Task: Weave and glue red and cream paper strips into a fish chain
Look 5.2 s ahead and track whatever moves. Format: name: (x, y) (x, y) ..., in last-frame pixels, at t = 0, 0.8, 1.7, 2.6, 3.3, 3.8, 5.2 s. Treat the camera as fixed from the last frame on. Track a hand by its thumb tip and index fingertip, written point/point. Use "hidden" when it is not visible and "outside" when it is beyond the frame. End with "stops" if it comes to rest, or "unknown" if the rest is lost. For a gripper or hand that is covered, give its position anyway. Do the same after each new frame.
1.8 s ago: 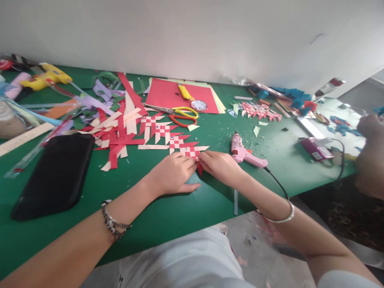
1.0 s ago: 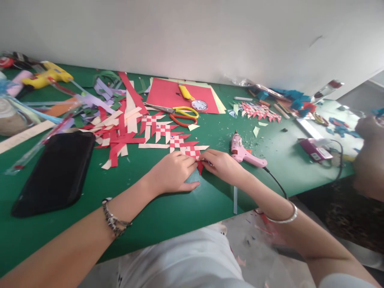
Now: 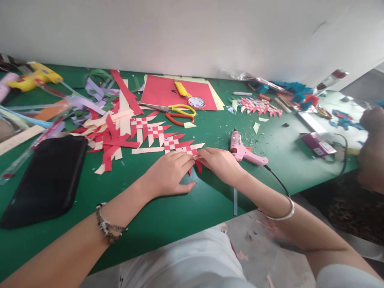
left hand: (195, 182)/(194, 166) (193, 180)/(195, 168) (193, 180)/(197, 158) (195, 181)/(198, 158) (192, 170)/(193, 155) (180, 164)/(179, 167) (178, 152)/(167, 165)
right hand: (201, 158)/(202, 161) (200, 158)/(201, 160) (206, 163)/(196, 160) (211, 151)/(209, 154) (200, 156)/(198, 150) (194, 158)/(191, 147) (180, 162)/(187, 169)

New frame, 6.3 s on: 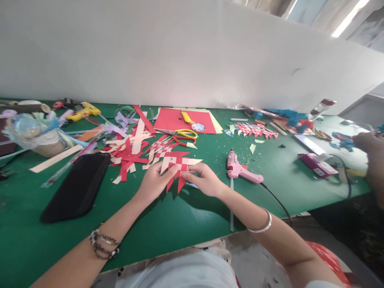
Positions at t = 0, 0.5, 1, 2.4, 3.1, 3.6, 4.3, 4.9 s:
red and cream woven paper fish chain with blue tassel: (168, 156) (168, 155) (166, 157) (142, 110) (180, 137) (188, 99) (191, 73) (197, 65)
left hand: (178, 166)/(166, 178) (171, 159)/(173, 164) (167, 158)/(172, 154) (137, 101)/(142, 115) (180, 155)/(175, 165) (156, 139)/(179, 147) (168, 147)/(170, 156) (148, 138)/(154, 136)
right hand: (181, 173)/(192, 182) (180, 173)/(192, 183) (178, 175)/(190, 185) (186, 188)/(181, 192) (182, 114)/(183, 116) (196, 53)/(190, 65) (206, 22)/(199, 36) (214, 15)/(201, 36)

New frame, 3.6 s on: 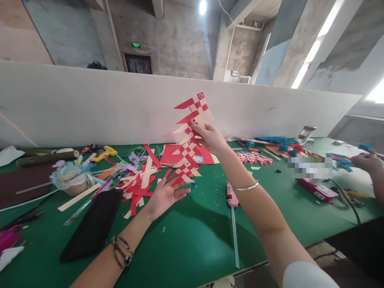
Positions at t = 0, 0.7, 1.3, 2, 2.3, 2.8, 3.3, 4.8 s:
red and cream woven paper fish chain with blue tassel: (189, 146) (189, 131) (192, 129) (187, 150) (188, 155) (186, 159) (187, 160) (210, 142)
left hand: (167, 175)/(184, 179) (176, 181)/(177, 188) (160, 174)/(164, 171) (175, 192)/(179, 189) (184, 188)/(186, 194) (181, 186)/(184, 198) (178, 184)/(181, 194) (159, 175)/(158, 186)
right hand: (191, 123)/(189, 127) (195, 111)/(192, 114) (198, 111)/(194, 115) (193, 129)/(190, 133) (192, 134)/(191, 139) (196, 136)/(193, 143) (194, 140)/(193, 146) (222, 128)/(223, 136)

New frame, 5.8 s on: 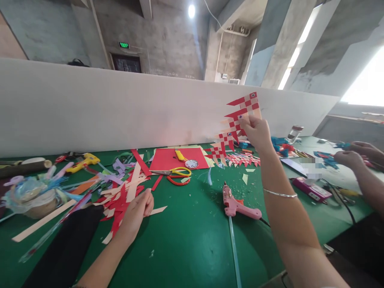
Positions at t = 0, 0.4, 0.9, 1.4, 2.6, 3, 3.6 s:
red and cream woven paper fish chain with blue tassel: (231, 132) (236, 128) (238, 154) (240, 160) (236, 159) stops
small light green paper scrap: hidden hidden hidden hidden hidden (216, 158) (197, 154)
left hand: (151, 188)/(147, 207) (173, 204)/(167, 212) (179, 206)/(174, 220) (179, 206)/(174, 220) (179, 207)/(175, 221) (179, 208)/(176, 221) (173, 203)/(174, 204)
right hand: (240, 120)/(242, 129) (243, 113)/(245, 120) (242, 145)/(243, 145) (247, 159)/(250, 158) (225, 156)/(226, 154) (216, 157)/(217, 154) (200, 149)/(200, 152)

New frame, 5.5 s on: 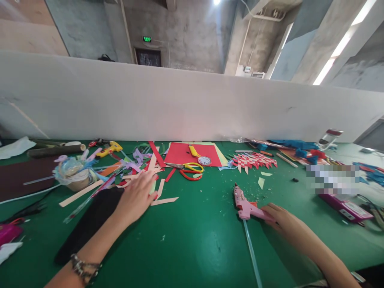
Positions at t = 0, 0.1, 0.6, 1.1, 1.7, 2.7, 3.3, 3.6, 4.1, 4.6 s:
pink hot glue gun: (248, 208) (250, 207) (255, 195) (255, 194) stops
long wide cream paper strip: (151, 165) (151, 165) (151, 165) (151, 165) (151, 164) (184, 177) (194, 225) (193, 224) (190, 218) (185, 211)
left hand: (155, 191)/(157, 178) (164, 204)/(169, 189) (157, 185)/(157, 185) (154, 179)/(147, 178) (151, 166)/(149, 168) (170, 179)/(170, 184) (175, 225)/(174, 232) (179, 226)/(175, 234) (172, 213)/(173, 221) (164, 203)/(165, 207)
right hand: (265, 217)/(262, 220) (267, 214)/(264, 218) (272, 202)/(266, 199) unknown

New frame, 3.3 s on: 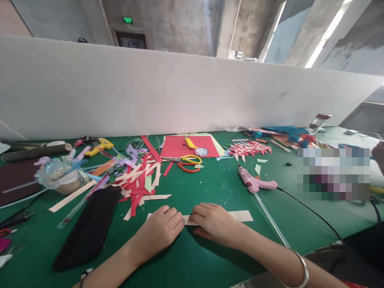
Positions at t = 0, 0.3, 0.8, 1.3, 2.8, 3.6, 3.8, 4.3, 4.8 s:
long wide cream paper strip: (198, 218) (197, 217) (193, 213) (186, 207) (161, 115) (145, 128) (144, 125) (157, 122) (137, 173)
left hand: (178, 219)/(177, 226) (181, 219)/(178, 228) (173, 208)/(175, 216) (165, 199)/(165, 203) (161, 198)/(160, 205) (156, 194)/(158, 179) (162, 198)/(164, 179) (167, 187)/(161, 174) unknown
right hand: (195, 233)/(194, 226) (195, 231)/(193, 224) (201, 208)/(200, 214) (201, 191)/(193, 194) (177, 129)/(164, 123) (161, 153)/(160, 153) (165, 150)/(164, 152) (184, 142)/(183, 144) (175, 182)/(176, 183)

